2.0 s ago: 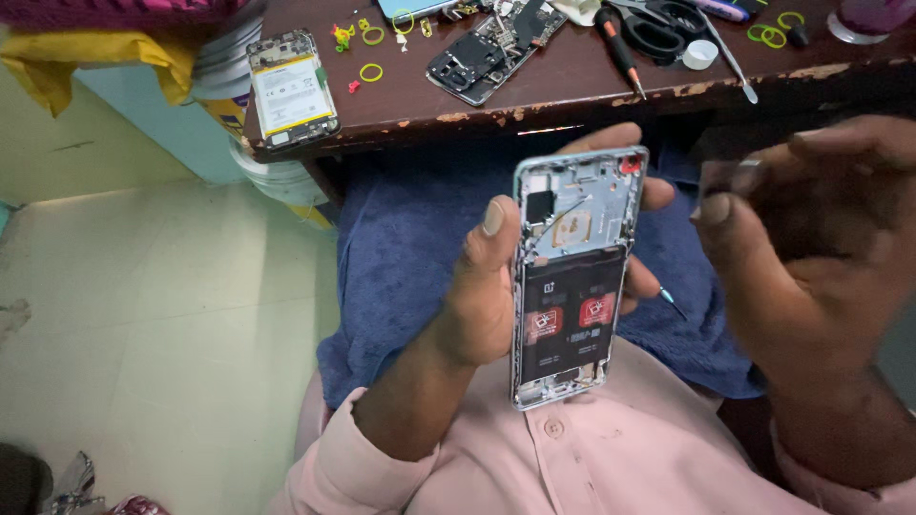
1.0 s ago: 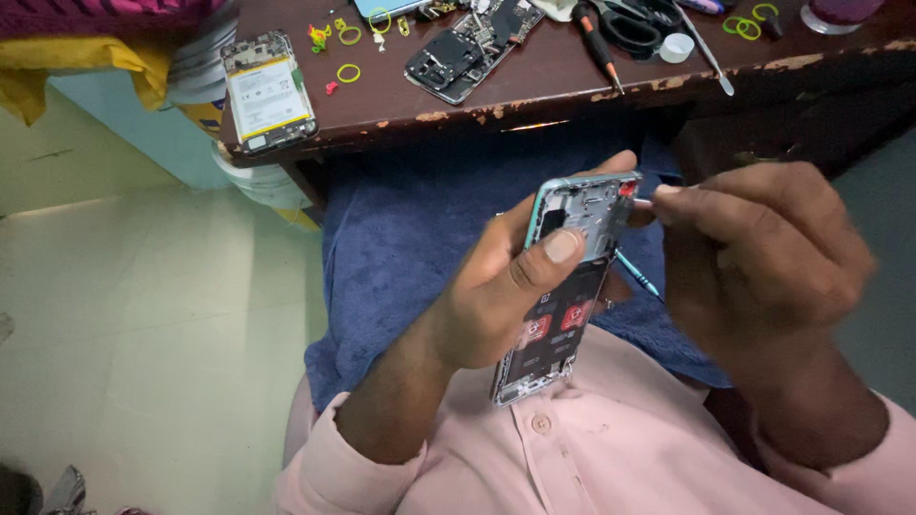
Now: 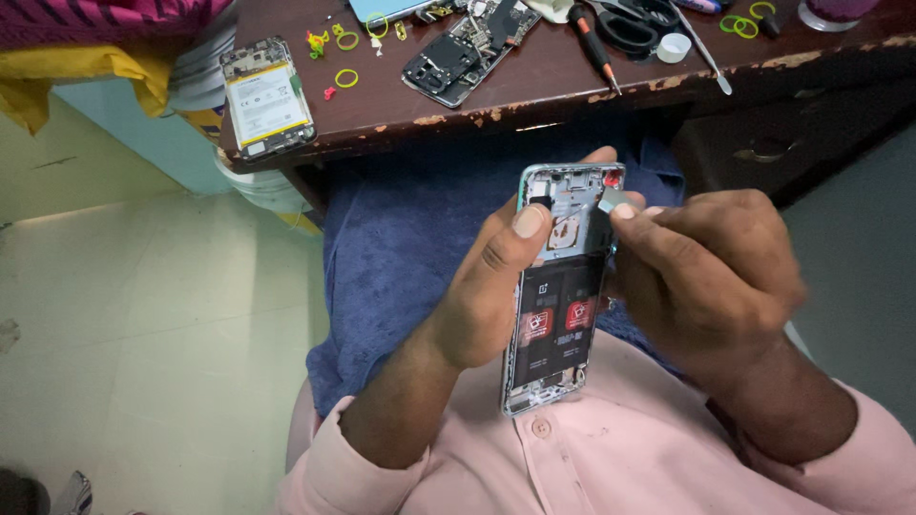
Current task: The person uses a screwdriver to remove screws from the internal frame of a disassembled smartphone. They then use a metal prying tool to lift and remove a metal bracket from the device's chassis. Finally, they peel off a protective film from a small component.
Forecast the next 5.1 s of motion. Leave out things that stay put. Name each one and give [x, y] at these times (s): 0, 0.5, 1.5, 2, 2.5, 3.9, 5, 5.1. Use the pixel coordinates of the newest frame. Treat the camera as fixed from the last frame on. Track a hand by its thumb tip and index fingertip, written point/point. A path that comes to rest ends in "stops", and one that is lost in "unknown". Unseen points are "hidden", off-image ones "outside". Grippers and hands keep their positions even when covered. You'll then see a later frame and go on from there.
disassembled light-blue smartphone: [564, 289] [561, 291] [562, 300] [572, 303] [559, 297] [614, 250] [582, 272] [570, 298]
thin metal prying blade: [617, 205] [608, 205] [607, 212] [606, 205] [603, 211] hidden [652, 177] [649, 179]
left hand: [531, 213]/[596, 166] [535, 210]/[597, 165] [566, 215]/[592, 173] [583, 221]/[593, 166] [553, 205]/[586, 181] [633, 285]/[614, 175] [594, 255]/[614, 174] [570, 229]/[619, 178]
right hand: [610, 223]/[620, 220] [603, 225]/[611, 220] [596, 224]/[605, 226] [596, 222]/[615, 211] [592, 221]/[599, 220] [634, 206]/[624, 205] [627, 199]/[634, 178] [620, 202]/[630, 179]

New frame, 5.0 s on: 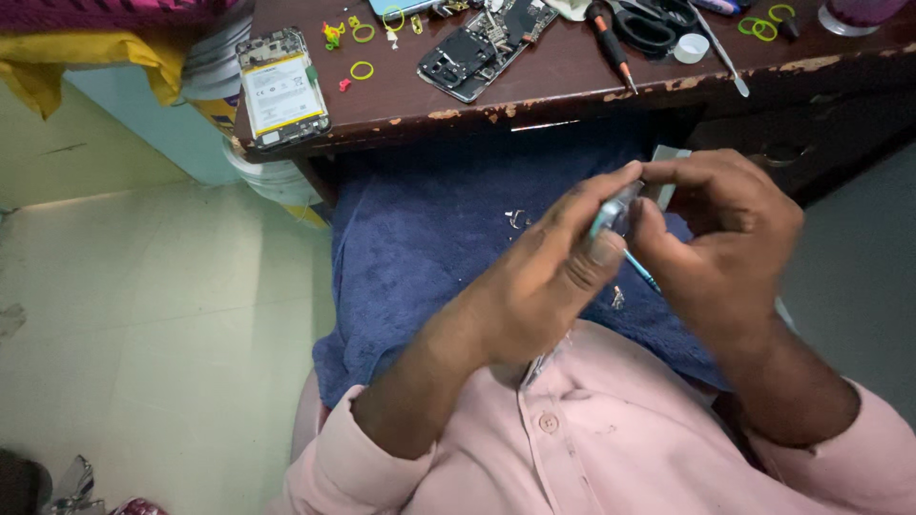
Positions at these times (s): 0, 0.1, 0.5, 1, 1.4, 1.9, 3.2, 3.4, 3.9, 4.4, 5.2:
disassembled light-blue smartphone: [594, 265] [581, 290] [596, 263] [572, 290] [572, 291] [567, 286] [599, 203] [564, 189] [510, 235] [539, 172] [542, 181]
thin metal prying blade: [667, 172] [664, 174] [662, 180] [664, 182] [666, 183] [668, 178] [646, 184] [656, 189] [642, 198] hidden hidden
left hand: [609, 245]/[629, 167] [586, 218]/[634, 171] [604, 230]/[628, 176] [547, 188]/[629, 178] [547, 191]/[631, 180] [523, 174]/[628, 185] [634, 269]/[582, 126] [572, 219]/[543, 111] [440, 141]/[508, 127] [490, 166]/[496, 110] [487, 163]/[499, 110]
right hand: [641, 193]/[648, 172] [634, 196]/[644, 173] [623, 198]/[641, 174] [628, 206]/[641, 181] [631, 208]/[646, 184] [648, 202]/[653, 188] [659, 214]/[634, 207] [667, 201]/[645, 192] [646, 226]/[631, 216] [628, 223]/[608, 236] [641, 217]/[617, 243]

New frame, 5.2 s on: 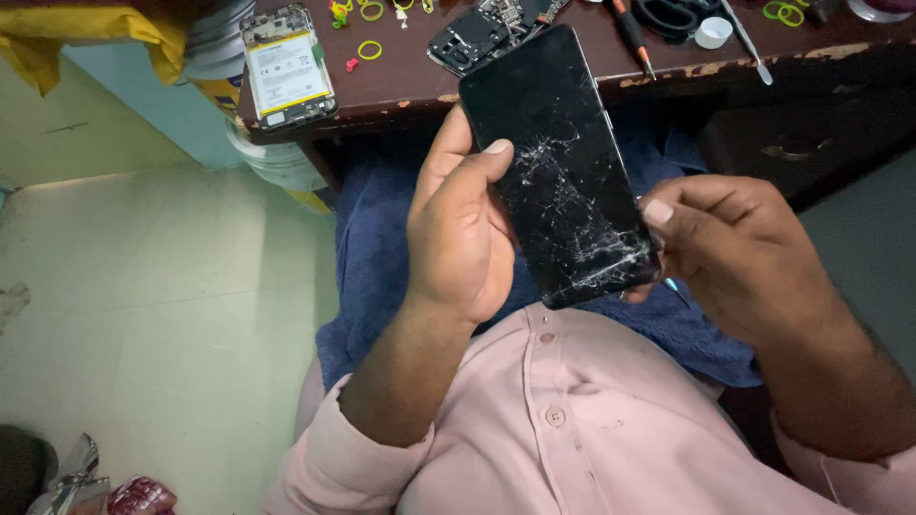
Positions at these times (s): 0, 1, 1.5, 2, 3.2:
disassembled light-blue smartphone: [560, 169] [445, 227] [440, 231] [452, 228] [465, 230]
thin metal prying blade: hidden [672, 188] [672, 188] [662, 190] [642, 201]
left hand: [504, 149]/[519, 94] [341, 143]/[538, 96] [337, 152]/[528, 97] [355, 151]/[534, 100] [371, 146]/[538, 104]
right hand: [660, 209]/[634, 235] [687, 221]/[668, 188] [685, 218]/[668, 189] [673, 225]/[652, 190] [648, 237]/[630, 204]

